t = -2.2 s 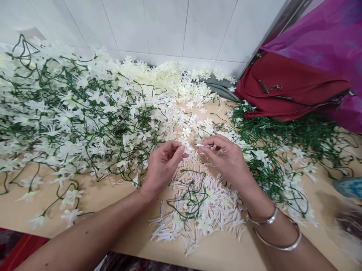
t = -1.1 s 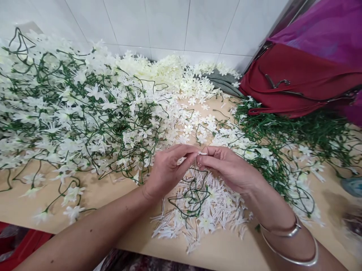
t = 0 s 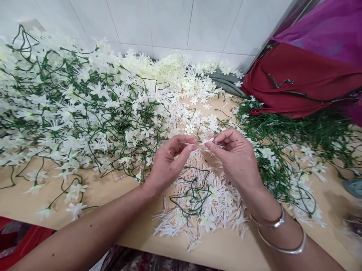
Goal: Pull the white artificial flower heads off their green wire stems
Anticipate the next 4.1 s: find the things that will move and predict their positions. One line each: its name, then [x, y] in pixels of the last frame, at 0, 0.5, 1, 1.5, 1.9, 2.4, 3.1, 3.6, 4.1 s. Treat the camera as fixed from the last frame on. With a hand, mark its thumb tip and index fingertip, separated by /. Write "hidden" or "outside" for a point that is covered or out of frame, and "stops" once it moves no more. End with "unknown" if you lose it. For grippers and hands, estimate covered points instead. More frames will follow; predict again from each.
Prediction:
green wire stem: [192, 199] [192, 199] [197, 207] [192, 194] [190, 187] [188, 191] [191, 192] [188, 182] [188, 184]
white artificial flower head: [204, 142] [208, 138] [224, 135] [221, 134] [219, 134] [219, 135] [222, 135] [211, 141] [204, 145]
left hand: [194, 147]/[196, 142] [197, 155]/[203, 152] [212, 180]/[214, 180] [203, 165]/[203, 166] [200, 155]/[198, 153] [202, 160]/[211, 157] [204, 157]/[204, 159] [192, 139]/[196, 135] [199, 143]/[201, 144]
right hand: [207, 142]/[216, 142] [212, 139]/[215, 138] [220, 135]/[228, 136] [217, 134]/[225, 136] [216, 136]/[222, 136] [215, 136]/[221, 137] [216, 136]/[222, 136] [210, 141]/[211, 140] [206, 143]/[206, 144]

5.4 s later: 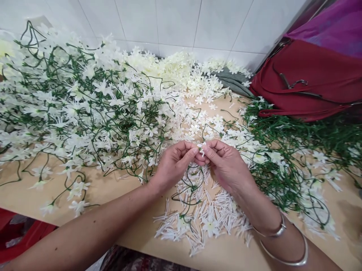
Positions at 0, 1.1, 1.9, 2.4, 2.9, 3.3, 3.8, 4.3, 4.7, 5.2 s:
white artificial flower head: [203, 148] [201, 151] [206, 152] [202, 151] [203, 150] [202, 145] [201, 149] [195, 140] [208, 151] [200, 148]
left hand: [201, 148]/[201, 156] [200, 151]/[199, 158] [202, 148]/[203, 157] [201, 151]/[199, 158] [202, 147]/[198, 155] [199, 144]/[196, 146] [199, 147]/[198, 153] [191, 139]/[190, 143] [201, 153]/[203, 155] [201, 152]/[201, 144]
right hand: [202, 146]/[204, 151] [201, 149]/[203, 153] [210, 145]/[206, 150] [203, 151]/[206, 158] [209, 147]/[207, 153] [217, 138]/[210, 143] [201, 149]/[204, 155] [217, 141]/[213, 143] [207, 146]/[203, 143] [208, 149]/[209, 151]

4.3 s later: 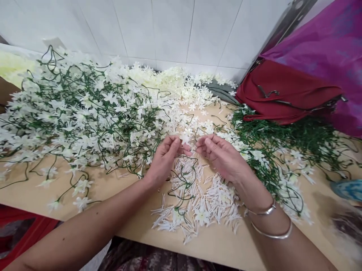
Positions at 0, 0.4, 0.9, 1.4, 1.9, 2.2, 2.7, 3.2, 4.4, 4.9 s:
green wire stem: [183, 185] [183, 185] [184, 185] [184, 185] [184, 185] [184, 185] [184, 185] [184, 185] [187, 193] [186, 188]
white artificial flower head: [186, 141] [196, 148] [191, 148] [186, 146] [190, 148] [192, 147] [193, 148] [193, 148] [210, 139] [206, 142]
left hand: [182, 139]/[182, 143] [191, 151]/[192, 153] [191, 151]/[191, 144] [186, 143]/[185, 148] [190, 146]/[188, 148] [193, 150]/[190, 150] [193, 151]/[192, 149] [192, 150]/[193, 149] [198, 175]/[194, 173] [196, 169]/[193, 169]
right hand: [203, 141]/[202, 143] [197, 147]/[194, 145] [197, 148]/[198, 150] [200, 148]/[200, 151] [193, 150]/[197, 153] [194, 149]/[199, 147] [193, 150]/[196, 142] [195, 147]/[194, 148] [210, 139]/[214, 137] [204, 142]/[208, 139]

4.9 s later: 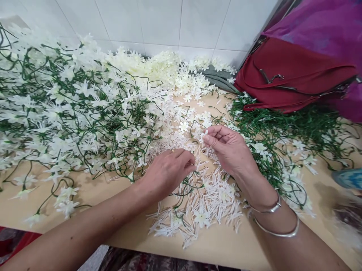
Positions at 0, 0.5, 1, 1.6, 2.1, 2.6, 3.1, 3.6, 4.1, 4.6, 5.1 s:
green wire stem: [184, 188] [180, 181] [180, 181] [181, 183] [181, 184] [181, 186] [181, 185] [180, 181] [180, 181] [180, 181] [181, 186]
white artificial flower head: [205, 136] [202, 142] [194, 146] [187, 148] [191, 148] [193, 148] [191, 149] hidden hidden hidden hidden
left hand: [194, 166]/[191, 167] [187, 147]/[187, 146] [190, 149]/[188, 150] [186, 148]/[185, 152] [189, 149]/[188, 153] [191, 151]/[190, 154] [190, 150]/[189, 154] [148, 113]/[133, 85] [191, 123]/[199, 119] [193, 118]/[198, 113] [190, 145]/[197, 142]
right hand: [202, 137]/[207, 133] [201, 142]/[203, 139] [194, 146]/[197, 145] [186, 147]/[189, 150] [189, 147]/[194, 152] [193, 148]/[196, 151] [190, 148]/[195, 151] [209, 133]/[206, 133] [213, 133]/[209, 130] [208, 136]/[207, 127] [214, 130]/[212, 130]

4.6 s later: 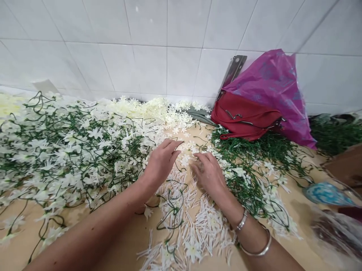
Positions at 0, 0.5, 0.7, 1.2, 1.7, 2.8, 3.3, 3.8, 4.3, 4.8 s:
white artificial flower head: hidden hidden hidden hidden [178, 154] [188, 158] [188, 161] [189, 163] [189, 163] [192, 156]
left hand: [179, 150]/[183, 145] [178, 173]/[183, 170] [177, 169]/[179, 171] [179, 174]/[180, 178] [175, 156]/[177, 156] [187, 157]/[190, 158] [189, 160]/[193, 160] [188, 163]/[190, 159] [185, 165]/[188, 164] [182, 163]/[186, 157]
right hand: [194, 163]/[192, 156] [196, 158]/[195, 159] [189, 160]/[191, 158] [186, 162]/[191, 163] [187, 162]/[193, 162] [192, 159]/[195, 159] [192, 162]/[193, 165] [192, 162]/[196, 164] [191, 161]/[197, 161] [194, 157]/[197, 159]

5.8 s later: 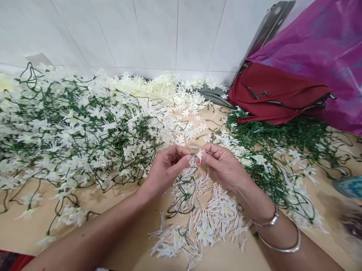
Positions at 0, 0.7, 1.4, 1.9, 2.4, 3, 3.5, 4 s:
green wire stem: [182, 196] [181, 194] [182, 196] [182, 199] [181, 201] [181, 200] [184, 204] [187, 208]
left hand: [192, 157]/[191, 159] [190, 158]/[188, 160] [191, 155]/[189, 158] [190, 155]/[189, 160] [193, 157]/[192, 159] [192, 156]/[192, 161] [192, 154]/[193, 157] [198, 180]/[202, 183]
right hand: [199, 154]/[200, 157] [192, 156]/[194, 159] [193, 153]/[196, 157] [191, 154]/[194, 158] [194, 155]/[197, 155] [193, 157]/[197, 158] [198, 154]/[200, 154] [208, 174]/[211, 176]

